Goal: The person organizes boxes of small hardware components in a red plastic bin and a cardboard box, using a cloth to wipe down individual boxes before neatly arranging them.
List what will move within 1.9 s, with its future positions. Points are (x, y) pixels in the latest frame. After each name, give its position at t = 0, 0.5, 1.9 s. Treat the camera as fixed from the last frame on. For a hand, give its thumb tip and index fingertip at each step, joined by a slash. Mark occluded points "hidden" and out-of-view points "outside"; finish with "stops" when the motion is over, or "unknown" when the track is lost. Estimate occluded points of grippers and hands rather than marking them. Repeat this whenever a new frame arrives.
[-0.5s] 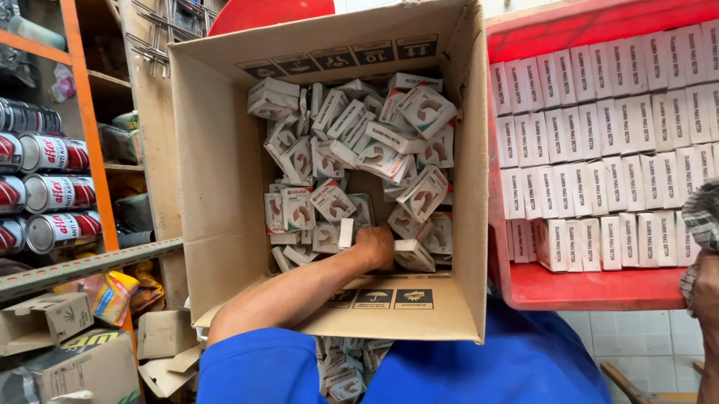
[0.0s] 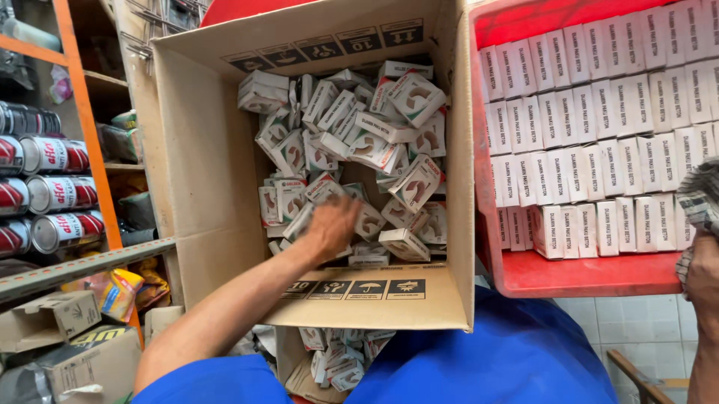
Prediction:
grey striped cloth: (714, 212) outside outside
small white hardware box: (368, 257) (379, 255) outside
left hand: (342, 221)/(360, 209) (381, 263)/(401, 248) (718, 367)/outside

